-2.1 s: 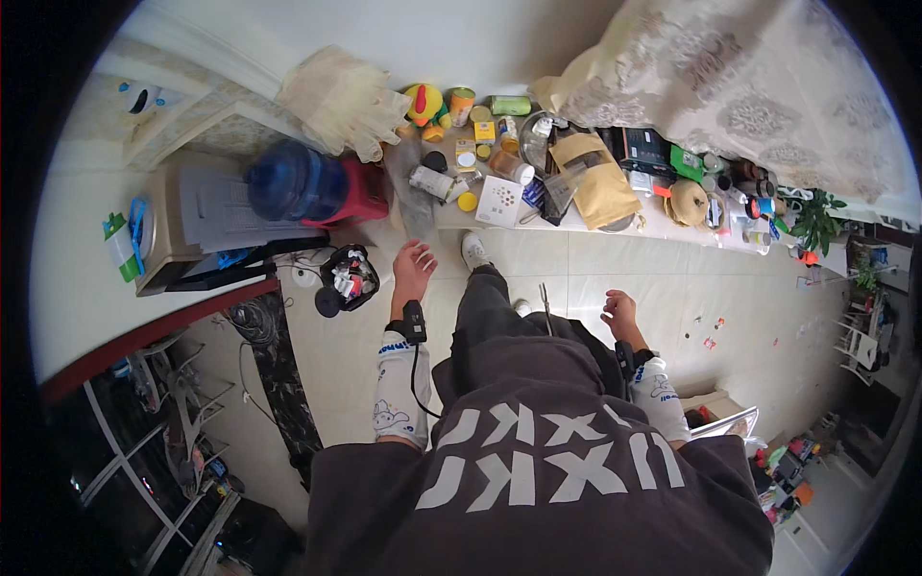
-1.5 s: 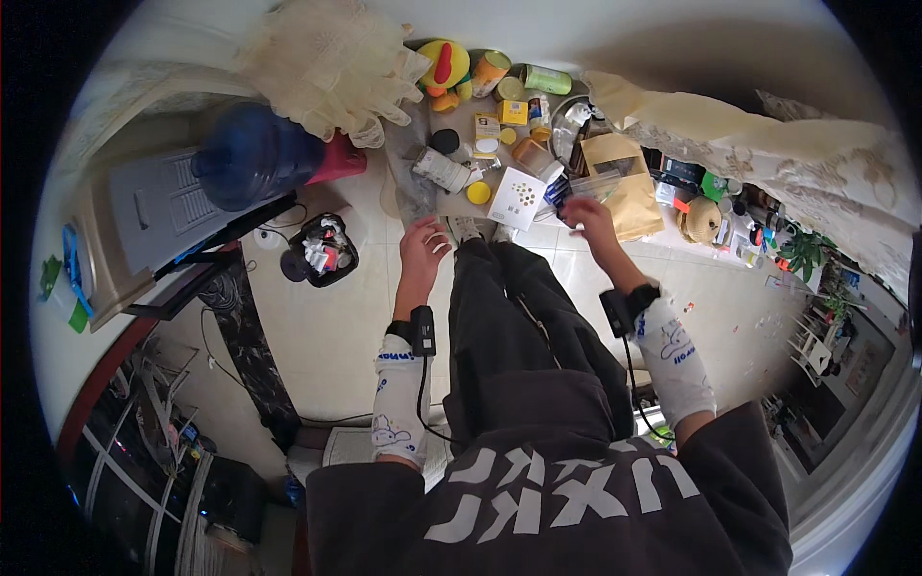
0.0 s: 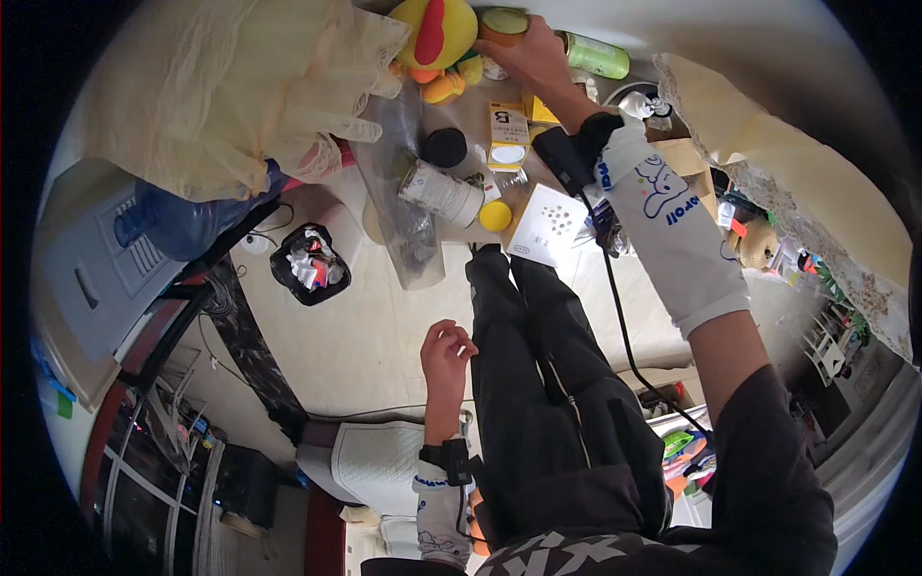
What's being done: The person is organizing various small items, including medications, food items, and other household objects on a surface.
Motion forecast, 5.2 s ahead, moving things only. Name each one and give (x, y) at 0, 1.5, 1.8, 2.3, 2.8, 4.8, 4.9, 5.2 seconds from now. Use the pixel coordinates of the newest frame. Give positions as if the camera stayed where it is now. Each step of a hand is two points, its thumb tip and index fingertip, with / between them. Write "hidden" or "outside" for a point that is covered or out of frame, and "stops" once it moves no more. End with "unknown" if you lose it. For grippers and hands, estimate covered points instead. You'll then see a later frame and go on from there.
orange can with gold lid: (503, 29) (504, 44) (504, 44) (504, 44) (504, 40) (502, 54) stops
bottle with orange lid: (583, 110) (583, 110) (583, 110) (583, 110) (583, 110) (601, 119) (600, 119) (591, 117)
left hand: (453, 336)/(453, 321) (458, 330)/(458, 319) (458, 336)/(457, 323) (456, 261)/(467, 246) (492, 62)/(535, 25) (531, 132)/(558, 94) (532, 135)/(556, 95) (542, 136)/(554, 89)
right hand: (475, 48)/(522, 22) (556, 67)/(576, 43) (517, 83)/(544, 55) (526, 74)/(551, 48) (608, 87)/(611, 67) (590, 132)/(612, 114) (589, 132)/(610, 112) (580, 135)/(591, 104)

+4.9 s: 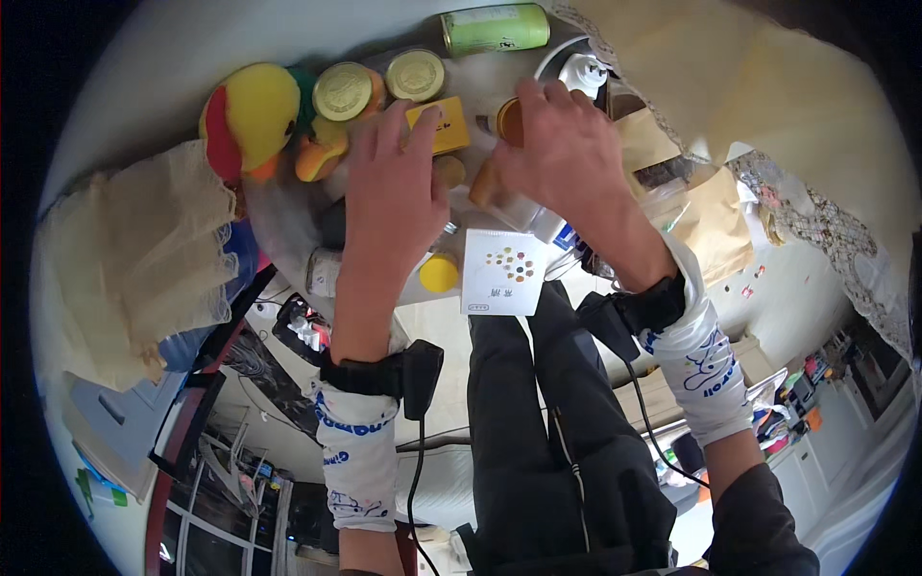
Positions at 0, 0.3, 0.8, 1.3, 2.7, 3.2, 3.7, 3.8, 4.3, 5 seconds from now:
green can with gold lid: (494, 30) (494, 30) (486, 30) (493, 34) (469, 71) (480, 69) stops
closed yellow box: (438, 127) (443, 122) (445, 130) (341, 189) (334, 172) (326, 189) (336, 192) (339, 188) (363, 172) (365, 161)
open yellow vitamin B box with white bottle: (408, 180) (408, 180) (408, 180) (408, 180) (408, 180) (408, 180) (404, 177) (409, 168) (413, 194) (430, 143)
left hand: (431, 175)/(438, 112) (452, 168)/(437, 103) (434, 149)/(435, 119) (345, 232)/(317, 185) (336, 202)/(308, 159) (327, 214)/(303, 174) (343, 216)/(316, 173) (348, 212)/(322, 169) (369, 188)/(351, 154) (306, 142)/(281, 127)
right hand: (511, 141)/(535, 101) (502, 148)/(503, 99) (536, 57)/(518, 7) (532, 46)/(508, 5) (480, 94)/(462, 32) (440, 101)/(421, 68) (444, 214)/(391, 179) (444, 218)/(394, 182) (420, 225)/(403, 164) (448, 102)/(446, 53)

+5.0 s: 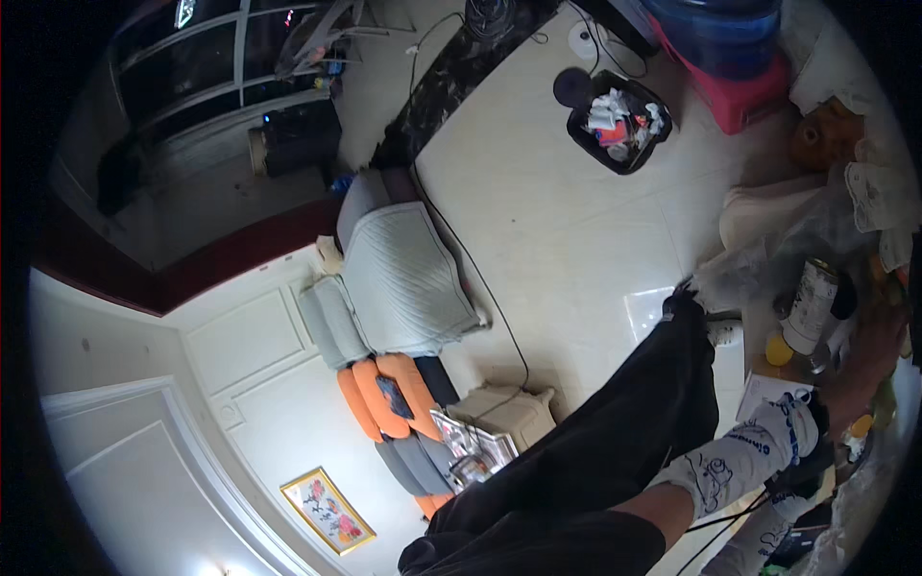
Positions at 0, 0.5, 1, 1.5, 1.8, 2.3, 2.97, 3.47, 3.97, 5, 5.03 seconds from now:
open yellow vitamin B box with white bottle: (848, 346) (864, 359) (856, 348) (859, 357) stops
tiny jar with yellow lid: hidden hidden hidden hidden hidden (836, 363) (830, 353) (832, 365) (840, 365) (855, 366) (854, 366)
left hand: (894, 326)/(904, 304) (853, 321)/(873, 304) (838, 303)/(864, 300) (845, 303)/(872, 299) (843, 311)/(875, 303) (828, 330)/(855, 342) (849, 342)/(864, 350) (850, 342)/(867, 351) (820, 365)/(841, 378) (845, 352)/(858, 356) (846, 352)/(858, 355)
right hand: (858, 344)/(879, 340) (854, 347)/(878, 348) (836, 364)/(873, 352) (811, 373)/(845, 366) (814, 374)/(845, 371) (814, 377)/(835, 362) (808, 357)/(827, 362) (816, 367)/(827, 374) (819, 373)/(836, 382) (783, 435)/(793, 436) (781, 435)/(792, 437)

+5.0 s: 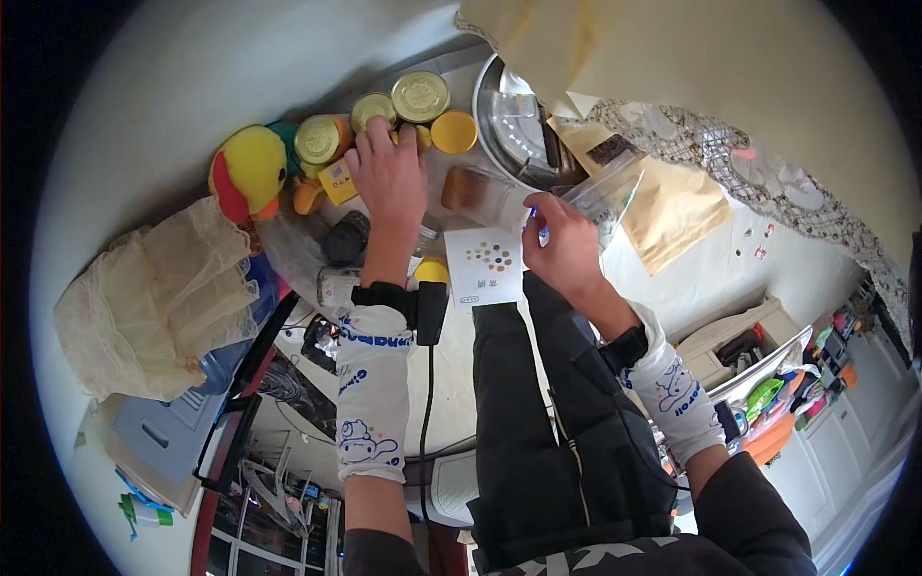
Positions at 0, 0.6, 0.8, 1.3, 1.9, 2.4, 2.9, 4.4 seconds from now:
clear jar with white lid and brown contents: (484, 196) (479, 200) (473, 192) (460, 177) stops
clear jar with silver lid: (416, 235) (416, 235) (416, 235) (416, 235) (421, 228) (417, 216) (415, 205) (420, 207)
left hand: (415, 155)/(408, 136) (417, 218)/(410, 189) (430, 270)/(426, 249) (427, 294)/(417, 275) (436, 234)/(416, 216) (431, 235)/(397, 205) (434, 222)/(393, 192) (340, 220)/(315, 196)
right hand: (532, 223)/(532, 204) (499, 232)/(505, 184) (485, 216)/(478, 169) (474, 195)/(460, 148) (547, 263)/(539, 251) (552, 279)/(557, 281) (546, 285)/(557, 291) (484, 201)/(479, 147)

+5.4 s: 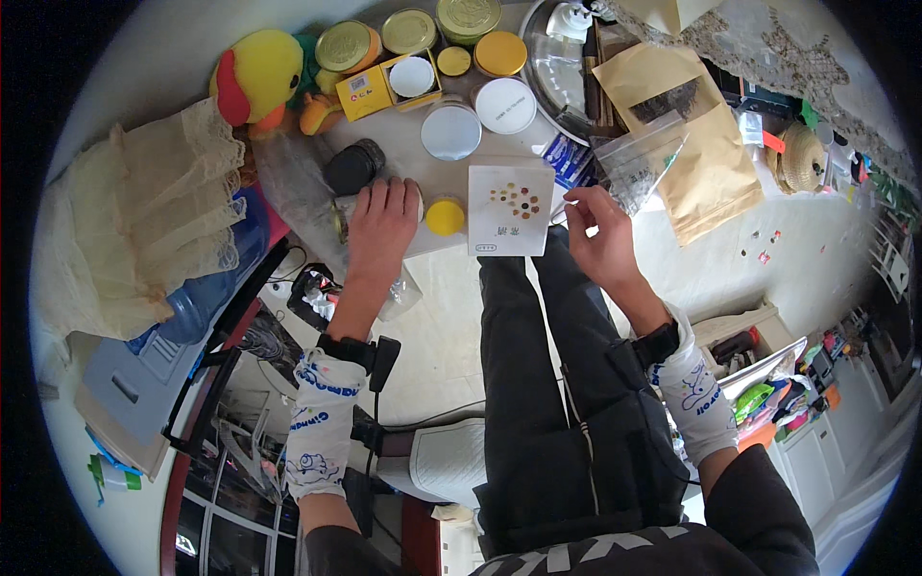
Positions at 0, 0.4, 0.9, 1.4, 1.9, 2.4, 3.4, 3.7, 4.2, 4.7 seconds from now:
white labeled can with gold lid: (375, 212) (396, 222) (378, 179) (390, 145) (392, 137) stops
black round jar: (353, 167) (353, 167) (353, 167) (353, 167) (356, 165) (358, 164) (350, 142) (350, 139) (340, 142) (340, 142)
left hand: (402, 211)/(406, 181) (404, 244)/(388, 187) (418, 183)/(356, 156) (425, 149)/(370, 126) (406, 165)/(350, 123) (367, 190)/(347, 140) (350, 159)/(338, 120) (350, 160)/(339, 118) (394, 229)/(369, 188) (456, 232)/(450, 194)

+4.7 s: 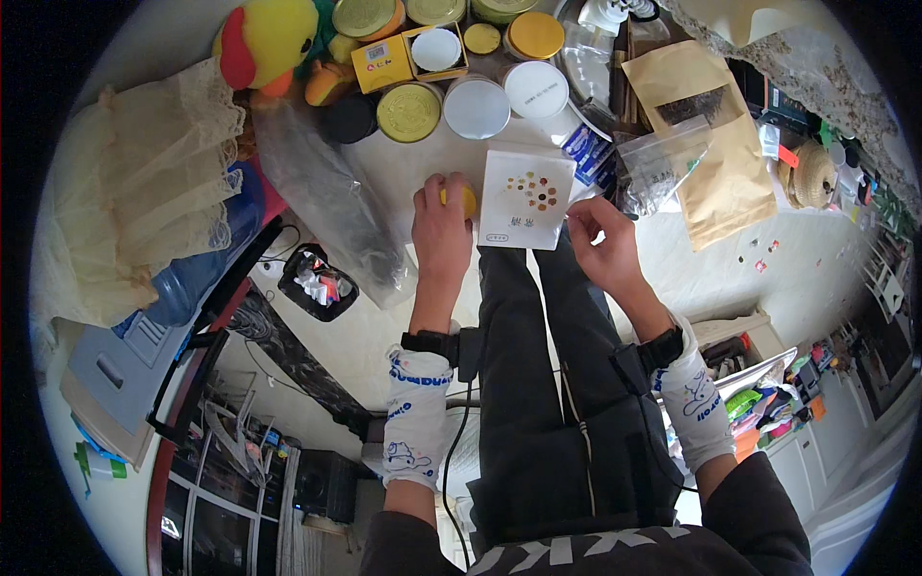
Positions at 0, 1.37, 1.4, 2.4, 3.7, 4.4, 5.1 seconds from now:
small jar with bright yellow lid: (458, 200) (346, 127) (347, 127) (337, 128) stops
white box with colored dots: (526, 197) (526, 197) (526, 197) (525, 199) (510, 200) (438, 231) (372, 192)
left hand: (462, 219)/(461, 179) (359, 146)/(336, 104) (360, 146)/(337, 104) (458, 243)/(427, 218) (488, 244)/(478, 222) (437, 267)/(389, 257) (394, 203)/(329, 201)
right hand: (573, 220)/(572, 216) (577, 222)/(575, 215) (577, 222)/(576, 215) (561, 231)/(570, 193) (565, 200)/(561, 174) (489, 233)/(488, 205) (432, 243)/(418, 190)

